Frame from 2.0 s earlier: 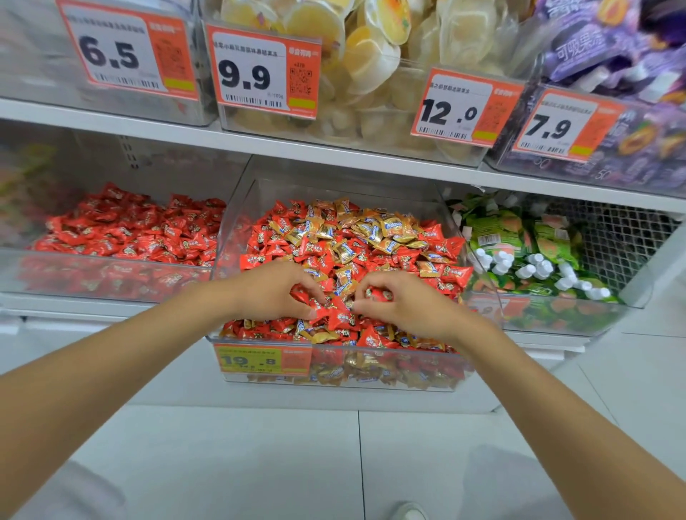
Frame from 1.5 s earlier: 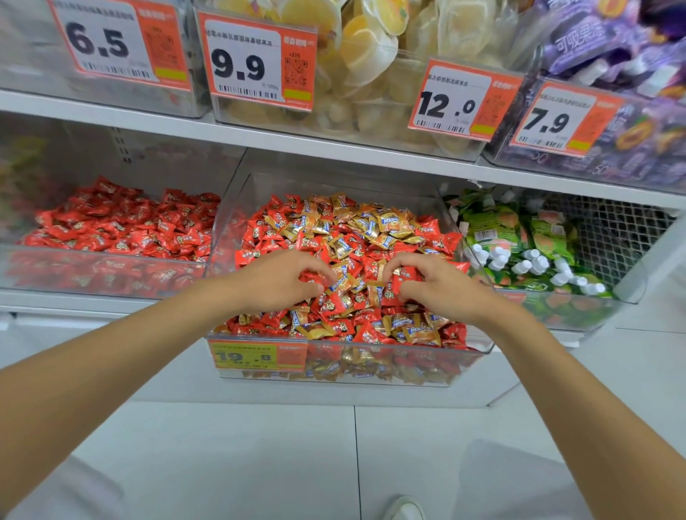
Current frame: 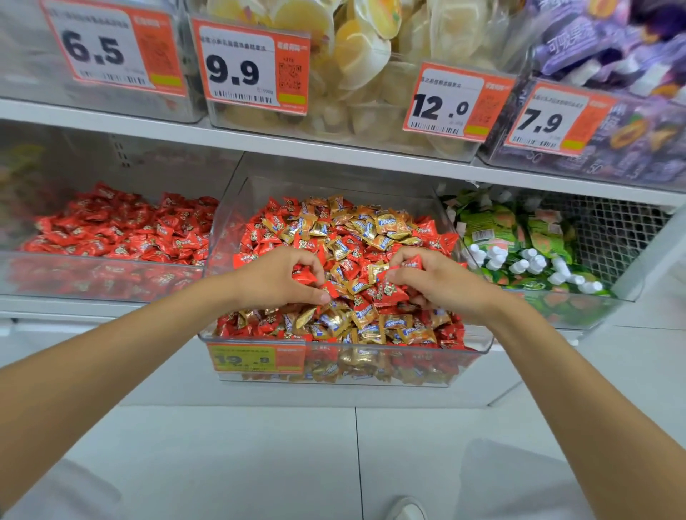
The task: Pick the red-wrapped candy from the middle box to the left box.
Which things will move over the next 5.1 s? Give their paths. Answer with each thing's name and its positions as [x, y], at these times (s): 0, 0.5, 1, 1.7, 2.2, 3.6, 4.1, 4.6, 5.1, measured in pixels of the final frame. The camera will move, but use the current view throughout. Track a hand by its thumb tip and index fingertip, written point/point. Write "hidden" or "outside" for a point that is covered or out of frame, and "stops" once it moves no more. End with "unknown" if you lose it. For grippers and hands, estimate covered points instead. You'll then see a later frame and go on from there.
handful of red-wrapped candies: [308, 277] [239, 218] [51, 178] hidden hidden hidden hidden hidden hidden
handful of red-wrapped candies: [403, 272] [347, 244] [163, 181] hidden hidden hidden hidden hidden hidden
handful of red-wrapped candies: hidden hidden hidden hidden hidden [319, 293] [317, 273] [315, 255] [289, 233]
handful of red-wrapped candies: hidden hidden hidden hidden hidden [369, 295] [381, 251] [351, 262] [402, 241]
left hand: [333, 298]/[320, 288] [271, 241]/[264, 224] [84, 194]/[71, 173] [235, 250]/[239, 235] [318, 296]/[325, 277] [337, 312]/[325, 298] [311, 231]/[318, 240] [328, 264]/[324, 258] [311, 237]/[303, 243]
right hand: [386, 275]/[394, 282] [316, 256]/[312, 246] [125, 194]/[137, 182] [360, 258]/[349, 255] [400, 273]/[388, 272] [350, 306]/[354, 289] [377, 240]/[361, 232] [325, 283]/[341, 246] [381, 250]/[374, 230]

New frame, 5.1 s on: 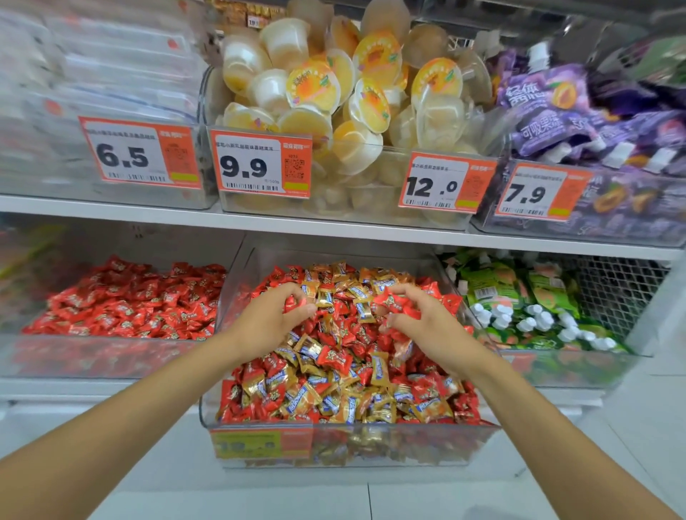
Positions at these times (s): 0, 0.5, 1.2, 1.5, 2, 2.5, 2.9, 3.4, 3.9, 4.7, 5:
handful of red-wrapped candies: [294, 303] [309, 320] [314, 330] [282, 294] [292, 306] [313, 317] [307, 311] [301, 303] [204, 284] hidden hidden
handful of red-wrapped candies: [405, 308] [421, 334] [384, 330] [356, 333] [413, 310] [401, 316] [359, 333] [375, 316] [333, 301] hidden hidden
left hand: [315, 307]/[308, 313] [321, 326]/[337, 325] [339, 351]/[337, 343] [316, 305]/[304, 302] [320, 316]/[314, 322] [331, 332]/[318, 299] [324, 320]/[308, 324] [319, 312]/[298, 321] [220, 277]/[198, 297] [84, 315]/[98, 300] [223, 326]/[239, 315]
right hand: [385, 317]/[378, 298] [399, 316]/[388, 284] [363, 340]/[362, 324] [344, 352]/[344, 318] [386, 315]/[388, 303] [385, 322]/[379, 315] [347, 340]/[352, 311] [355, 324]/[357, 319] [311, 306]/[307, 296] [172, 283]/[169, 261] [336, 310]/[323, 305]

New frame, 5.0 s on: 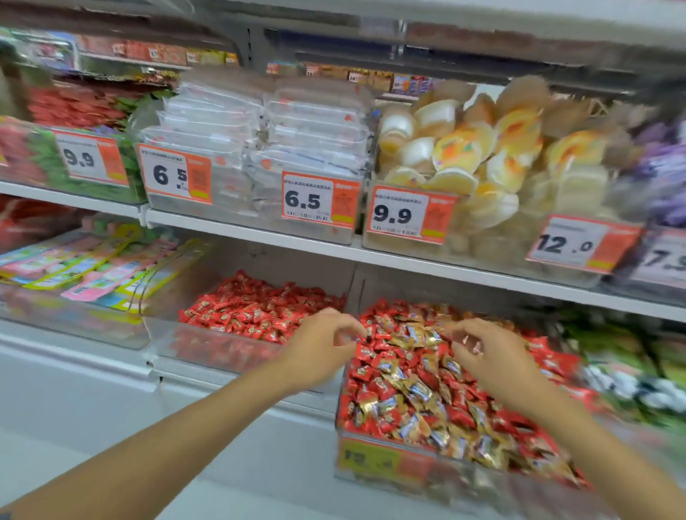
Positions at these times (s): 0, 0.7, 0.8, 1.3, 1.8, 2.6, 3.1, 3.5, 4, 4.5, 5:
handful of red-wrapped candies: hidden hidden [425, 376] [431, 344] [465, 367] [515, 396] [459, 333] [427, 321] [394, 297] [374, 295] [375, 295]
handful of red-wrapped candies: hidden hidden [482, 388] [528, 368] [565, 376] [596, 389] [589, 397] [546, 376] [499, 354] [472, 376] [446, 398]
left hand: [354, 346]/[369, 339] [436, 387]/[434, 371] [437, 390]/[429, 382] [436, 346]/[432, 350] [491, 385]/[467, 366] [532, 411]/[514, 367] [484, 353]/[483, 337] [448, 339]/[445, 330] [414, 310]/[406, 304] [392, 308]/[388, 300] [395, 307]/[391, 301]
right hand: [451, 348]/[440, 342] [450, 418]/[448, 392] [464, 402]/[470, 394] [518, 363]/[514, 360] [560, 356]/[542, 356] [574, 356]/[568, 358] [558, 362]/[555, 365] [512, 371]/[513, 374] [468, 350]/[468, 354] [421, 384]/[429, 377] [430, 417]/[426, 397]

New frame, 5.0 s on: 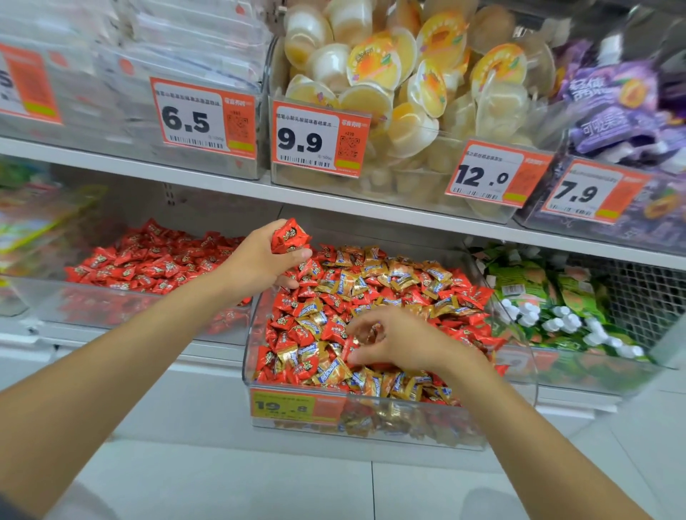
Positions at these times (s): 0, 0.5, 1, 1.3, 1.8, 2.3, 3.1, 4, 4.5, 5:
handful of red-wrapped candies: [289, 238] [293, 239] [293, 239] [293, 239] [280, 234] [261, 235] [236, 233] [184, 244] [114, 235] hidden
handful of red-wrapped candies: [364, 339] [383, 357] [399, 302] [368, 313] [339, 307] [327, 308] [286, 310] [319, 287] [191, 241] hidden
left hand: [312, 250]/[308, 244] [314, 250]/[310, 246] [314, 250]/[307, 245] [312, 250]/[307, 246] [302, 244]/[298, 238] [284, 245]/[280, 239] [258, 240]/[255, 234] [210, 254]/[205, 250] [139, 256]/[119, 210] [185, 273]/[194, 259]
right hand: [347, 359]/[346, 340] [366, 378]/[371, 365] [380, 301]/[382, 309] [347, 322]/[343, 315] [324, 312]/[313, 310] [300, 321]/[305, 312] [261, 335]/[277, 293] [301, 293]/[301, 284] [160, 255]/[183, 230] [305, 274]/[291, 271]

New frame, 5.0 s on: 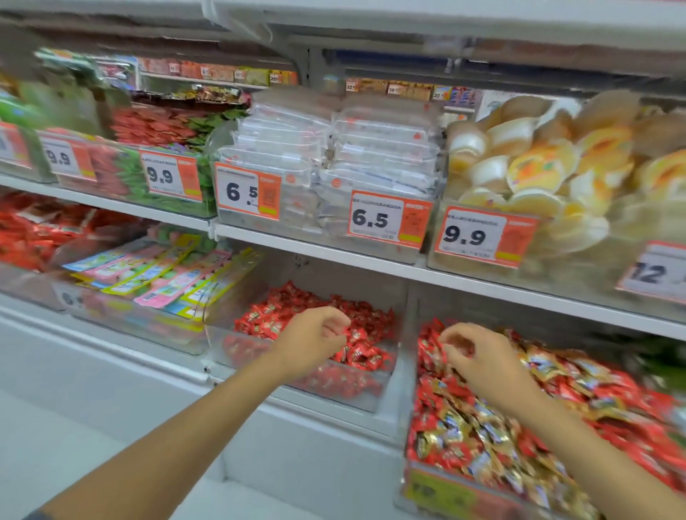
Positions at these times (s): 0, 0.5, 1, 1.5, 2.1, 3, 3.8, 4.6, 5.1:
handful of red-wrapped candies: hidden hidden [473, 369] [473, 382] [476, 363] [498, 380] [555, 398] [656, 450] [635, 422]
handful of red-wrapped candies: hidden hidden hidden [546, 432] [578, 427] [638, 419] [684, 445] outside outside
left hand: [342, 340]/[349, 327] [486, 389]/[475, 347] [472, 384]/[472, 371] [474, 396]/[461, 391] [479, 377]/[488, 374] [529, 404]/[525, 405] [586, 423]/[583, 421] outside/[673, 430] [660, 449]/[660, 432]
right hand: [448, 352]/[437, 349] [586, 402]/[576, 404] [589, 411]/[577, 411] [540, 449]/[520, 409] [526, 438]/[538, 440] [621, 376]/[617, 395] [652, 447]/[658, 435] outside outside

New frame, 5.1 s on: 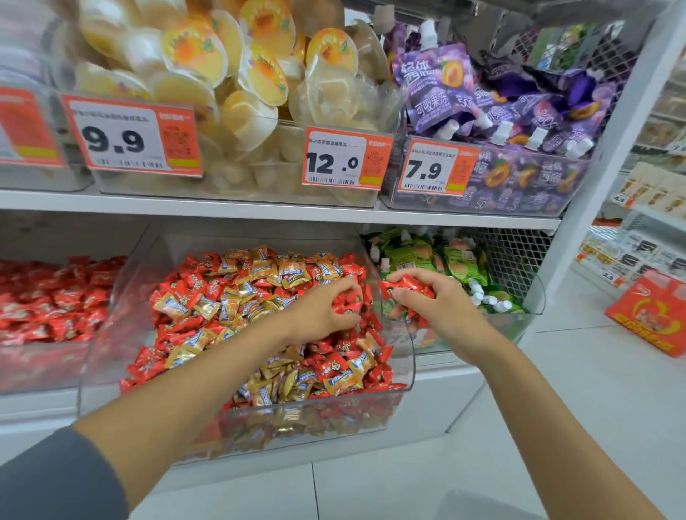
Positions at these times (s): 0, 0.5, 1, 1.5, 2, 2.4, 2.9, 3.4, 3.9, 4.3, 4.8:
handful of red-wrapped candies: [347, 302] [233, 285] [239, 298] [240, 296] [224, 290] [153, 266] outside hidden hidden hidden hidden
handful of red-wrapped candies: [407, 292] [352, 315] [322, 339] [321, 317] [314, 294] [265, 285] [30, 254] hidden hidden hidden hidden
left hand: [362, 317]/[364, 304] [256, 298]/[252, 272] [261, 309]/[258, 280] [260, 310]/[257, 282] [246, 302]/[251, 280] [179, 281]/[183, 257] outside outside [113, 338]/[128, 316] [105, 359]/[129, 359] [92, 276]/[99, 264]
right hand: [394, 294]/[386, 283] [336, 323]/[333, 313] [298, 368]/[300, 330] [301, 329]/[302, 323] [297, 299]/[292, 294] [242, 291]/[238, 286] [7, 275]/outside [35, 292]/[48, 264] [169, 287]/[164, 280] [174, 286]/[164, 280] [186, 284]/[174, 280]

